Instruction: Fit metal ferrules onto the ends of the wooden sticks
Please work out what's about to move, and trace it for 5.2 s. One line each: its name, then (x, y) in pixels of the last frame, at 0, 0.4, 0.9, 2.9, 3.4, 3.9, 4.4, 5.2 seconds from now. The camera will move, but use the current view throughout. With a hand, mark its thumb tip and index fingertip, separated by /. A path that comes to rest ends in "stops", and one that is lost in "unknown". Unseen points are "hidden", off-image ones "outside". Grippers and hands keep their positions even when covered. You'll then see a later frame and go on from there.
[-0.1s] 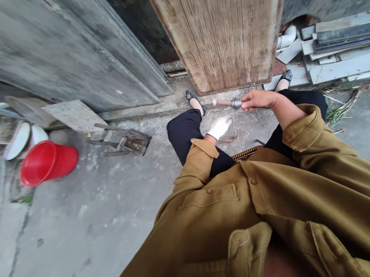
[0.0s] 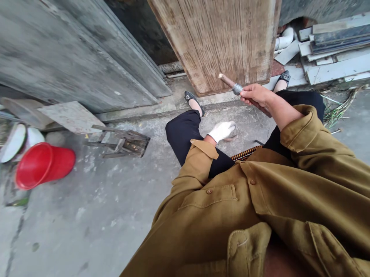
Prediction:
wooden stick with metal ferrules: (240, 92) (247, 128) (241, 91) (249, 125) (241, 93) (248, 130) (238, 95) (239, 100)
left hand: (234, 126)/(235, 127) (230, 122)/(230, 121) (232, 124)/(233, 124) (232, 124)/(235, 125) unknown
right hand: (240, 94)/(240, 100) (249, 128)/(250, 129) (236, 99)/(241, 102) (251, 126)/(252, 127) (236, 98)/(242, 101) (251, 132)/(253, 131) (233, 101)/(242, 102) (235, 104)/(242, 106)

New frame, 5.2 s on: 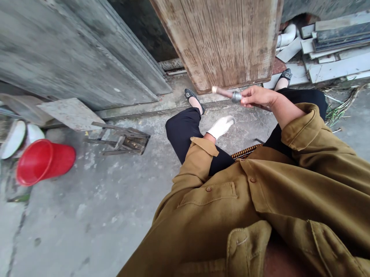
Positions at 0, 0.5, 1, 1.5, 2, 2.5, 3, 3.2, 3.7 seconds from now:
wooden stick with metal ferrules: (239, 98) (247, 128) (237, 98) (241, 130) (245, 107) (236, 106) (246, 126) (242, 128) (245, 109)
short curved brown stick: (226, 137) (224, 140) (234, 133) (230, 134) (231, 135) (227, 139) (229, 134) (227, 128) (227, 139)
right hand: (235, 102)/(242, 105) (252, 129)/(252, 129) (235, 105)/(238, 107) (245, 136)/(249, 131) (246, 110)/(248, 108) (235, 114)/(239, 115) (250, 129)/(251, 128) (246, 135)/(248, 130) (246, 113)/(248, 112)

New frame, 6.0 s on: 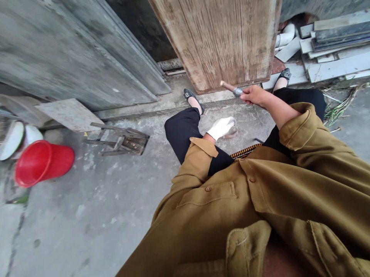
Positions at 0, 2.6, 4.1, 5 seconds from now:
wooden stick with metal ferrules: (240, 93) (242, 97) (239, 93) (236, 101)
right hand: (239, 99)/(240, 102) (242, 101)/(243, 102) (235, 101)/(241, 103) (232, 107)/(240, 108)

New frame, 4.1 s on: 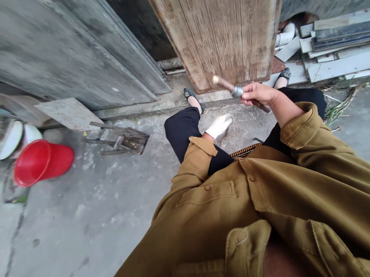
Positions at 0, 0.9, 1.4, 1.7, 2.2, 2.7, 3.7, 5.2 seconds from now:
wooden stick with metal ferrules: (239, 92) (236, 100) (243, 130) (238, 95) (245, 118) (237, 95) (237, 95) (239, 98)
left hand: (231, 119)/(233, 120) (229, 117)/(230, 119) (230, 121)/(231, 120) (229, 117)/(231, 119) (234, 125)/(235, 126) (233, 120)/(235, 122) unknown
right hand: (235, 100)/(241, 103) (232, 106)/(240, 108) (248, 132)/(249, 133) (235, 105)/(242, 105) (247, 120)/(248, 120) (233, 103)/(238, 106) (237, 102)/(239, 105) (237, 110)/(243, 109)

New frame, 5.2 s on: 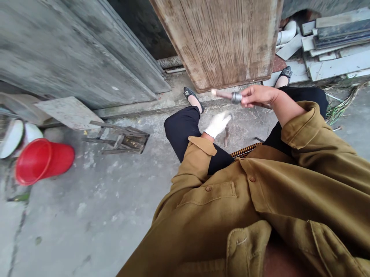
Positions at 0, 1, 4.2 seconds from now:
wooden stick with metal ferrules: (239, 98) (240, 92) (236, 119)
short curved brown stick: (227, 133) (223, 142) (229, 137)
left hand: (229, 117)/(232, 119) (235, 123)/(236, 124) (230, 119)/(232, 119)
right hand: (236, 110)/(242, 109) (238, 98)/(240, 101) (237, 124)/(241, 121)

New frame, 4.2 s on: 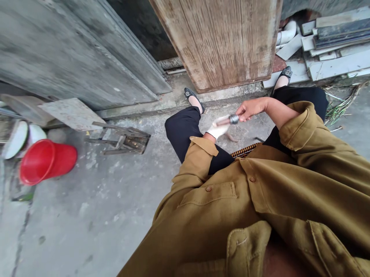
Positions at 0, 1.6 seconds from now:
wooden stick with metal ferrules: (236, 119) (238, 103)
right hand: (237, 124)/(242, 121) (236, 110)/(242, 111)

